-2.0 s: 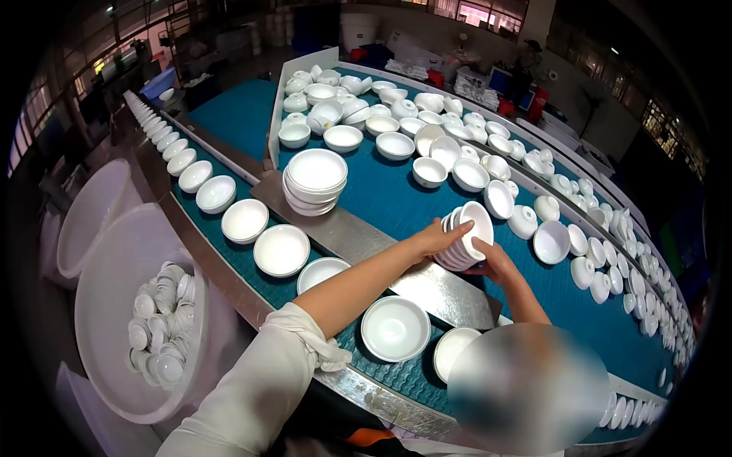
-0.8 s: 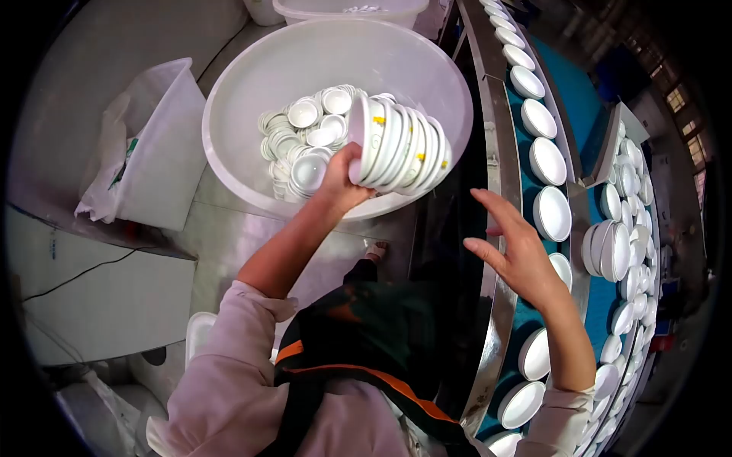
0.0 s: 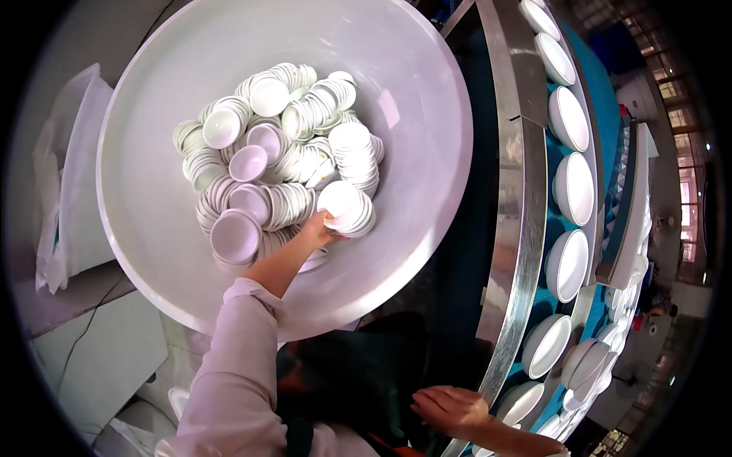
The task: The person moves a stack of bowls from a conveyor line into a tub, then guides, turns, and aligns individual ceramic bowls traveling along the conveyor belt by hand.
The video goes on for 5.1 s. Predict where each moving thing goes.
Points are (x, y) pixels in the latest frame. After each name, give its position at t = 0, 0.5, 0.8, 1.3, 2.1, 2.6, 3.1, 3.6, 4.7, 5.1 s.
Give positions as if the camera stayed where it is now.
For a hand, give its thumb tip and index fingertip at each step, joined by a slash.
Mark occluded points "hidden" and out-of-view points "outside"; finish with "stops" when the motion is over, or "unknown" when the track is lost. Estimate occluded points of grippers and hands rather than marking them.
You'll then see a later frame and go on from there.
stack of small white patterned bowls: (347, 209) (352, 212) (401, 379) hidden hidden hidden hidden hidden hidden hidden
left hand: (333, 213)/(339, 210) (343, 194)/(340, 196) (496, 367)/(506, 352) outside outside outside outside outside outside outside
right hand: (417, 408)/(418, 398) (420, 404)/(426, 395) (408, 452)/(407, 445) outside outside outside outside outside outside outside

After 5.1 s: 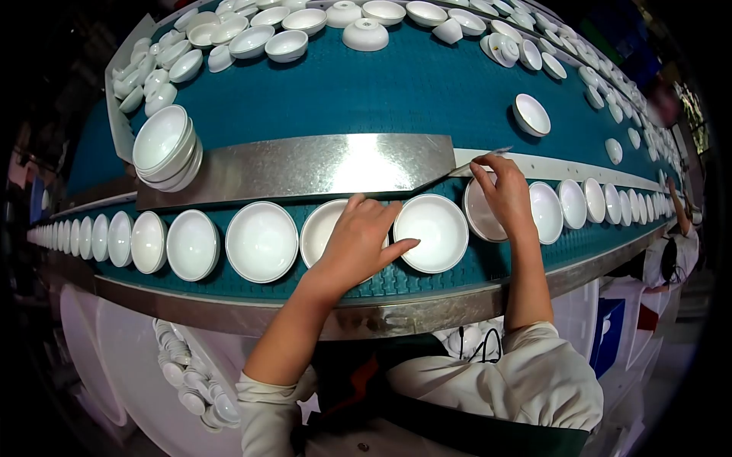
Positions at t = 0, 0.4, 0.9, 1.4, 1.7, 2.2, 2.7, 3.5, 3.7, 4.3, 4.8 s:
left hand: (407, 240)/(402, 209) (428, 209)/(429, 186) (470, 217)/(478, 193) (516, 226)/(517, 203) (547, 212)/(548, 189) (561, 211)/(566, 192) (578, 218)/(581, 199) (602, 208)/(604, 194) (619, 215)/(619, 198) (628, 214)/(628, 200) (634, 209)/(636, 197)
right hand: (475, 164)/(478, 161) (497, 176)/(501, 183) (541, 171)/(542, 176) (563, 173)/(563, 172) (577, 171)/(575, 174) (590, 179)/(590, 184) (603, 179)/(601, 178) (617, 185)/(615, 185) (625, 188)/(622, 187) (630, 192)/(628, 191) (635, 190)/(633, 190)

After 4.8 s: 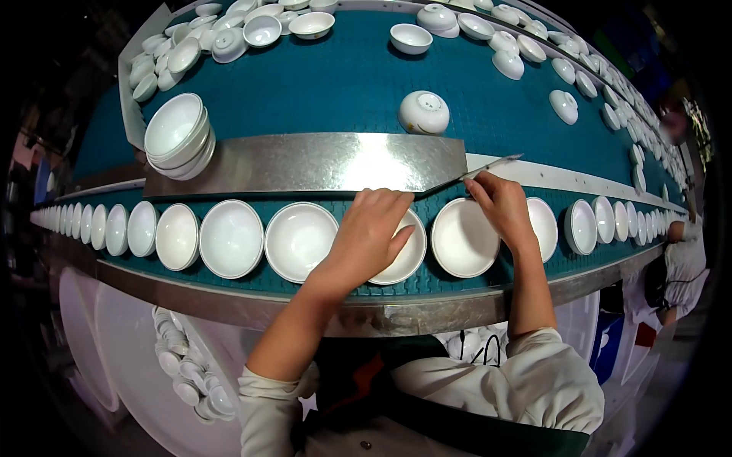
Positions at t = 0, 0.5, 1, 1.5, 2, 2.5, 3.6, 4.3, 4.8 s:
cream ceramic bowl: hidden hidden hidden hidden hidden hidden (531, 239) (436, 93) (542, 117)
left hand: (407, 227)/(413, 197) (446, 220)/(451, 192) (510, 240)/(511, 212) (547, 224)/(547, 202) (557, 219)/(560, 200) (584, 232)/(587, 213) (602, 217)/(600, 215) (610, 141)/(598, 133) (638, 200)/(633, 193)
right hand: (467, 183)/(471, 184) (518, 178)/(519, 178) (544, 189)/(543, 187) (573, 197)/(573, 199) (596, 190)/(593, 186) (608, 194)/(604, 192) (625, 202)/(623, 200) (634, 214)/(631, 209) (637, 174)/(641, 169)

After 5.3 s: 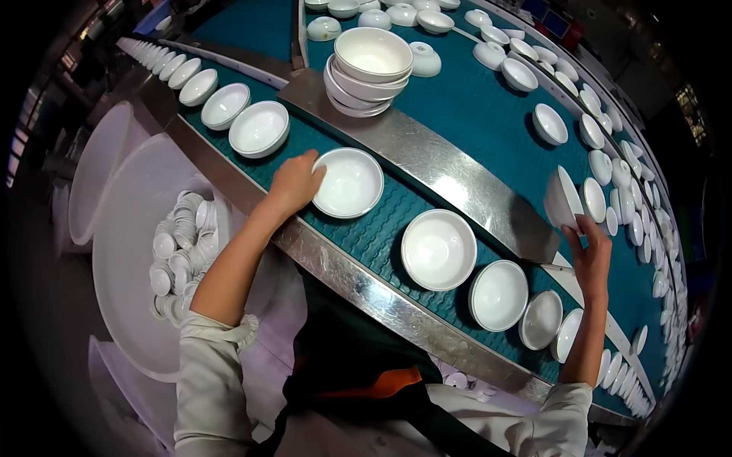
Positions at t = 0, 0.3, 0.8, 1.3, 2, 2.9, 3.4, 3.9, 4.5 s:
white ceramic bowl: (563, 200) (383, 198) (370, 208) (370, 208) hidden hidden hidden hidden hidden
white ceramic bowl: (347, 183) (255, 131) (258, 129) (258, 129) hidden hidden hidden hidden hidden
left hand: (321, 167)/(313, 164) (275, 170)/(267, 158) (467, 331)/(474, 321) (522, 351)/(528, 345) (562, 364)/(566, 362) (582, 377)/(585, 376) (586, 386)/(590, 385) (597, 390)/(599, 389) (600, 392)/(602, 392)
right hand: (562, 231)/(570, 219) (405, 246)/(406, 242) (472, 372)/(469, 364) (506, 383)/(499, 380) (537, 393)/(532, 391) (562, 403)/(559, 401) (569, 410)/(568, 407) (575, 412)/(576, 407) (586, 414)/(585, 409)

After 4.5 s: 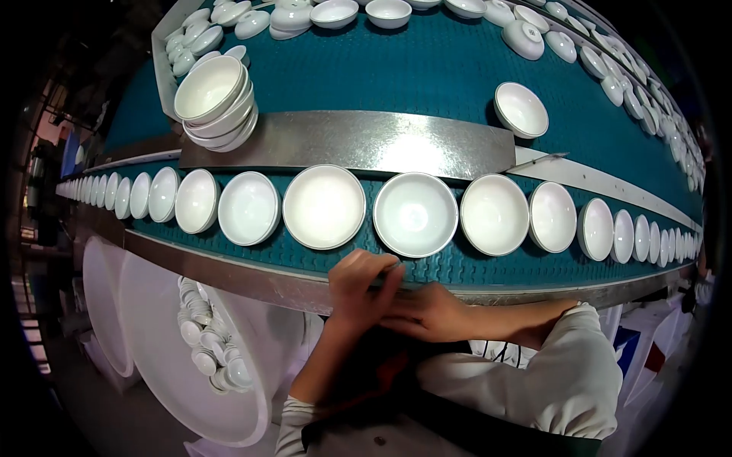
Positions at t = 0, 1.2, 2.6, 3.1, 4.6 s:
left hand: (401, 267)/(396, 264) (514, 191)/(511, 204) (615, 265)/(613, 271) (641, 275)/(641, 273) unknown
right hand: (385, 328)/(380, 316) (523, 323)/(517, 319) (608, 317)/(603, 315) (628, 312)/(622, 309) (660, 296)/(657, 294)

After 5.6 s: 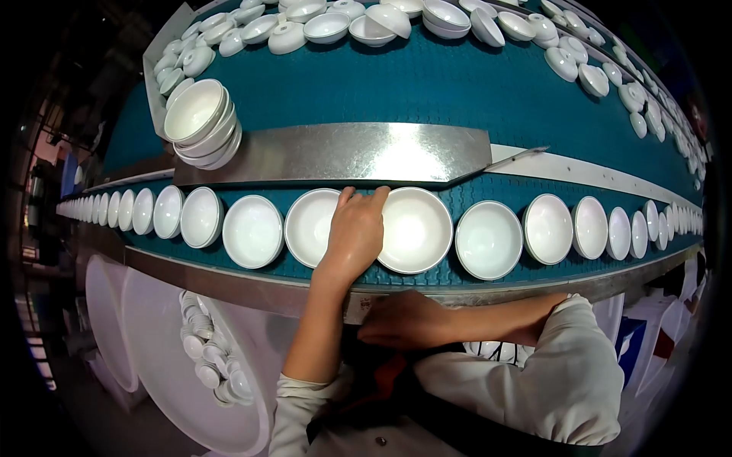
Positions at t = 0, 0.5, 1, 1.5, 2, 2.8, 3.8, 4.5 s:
left hand: (374, 216)/(385, 192) (459, 213)/(459, 207) (533, 226)/(525, 206) (561, 221)/(562, 198) (573, 218)/(580, 196) (622, 225)/(624, 206) (636, 228)/(636, 214) (648, 227)/(650, 212)
right hand: (370, 342)/(367, 336) (431, 341)/(428, 336) (489, 338)/(485, 334) (546, 325)/(541, 321) (612, 199)/(608, 196) (633, 215)/(629, 208) (653, 210)/(649, 204) (661, 209)/(659, 209)

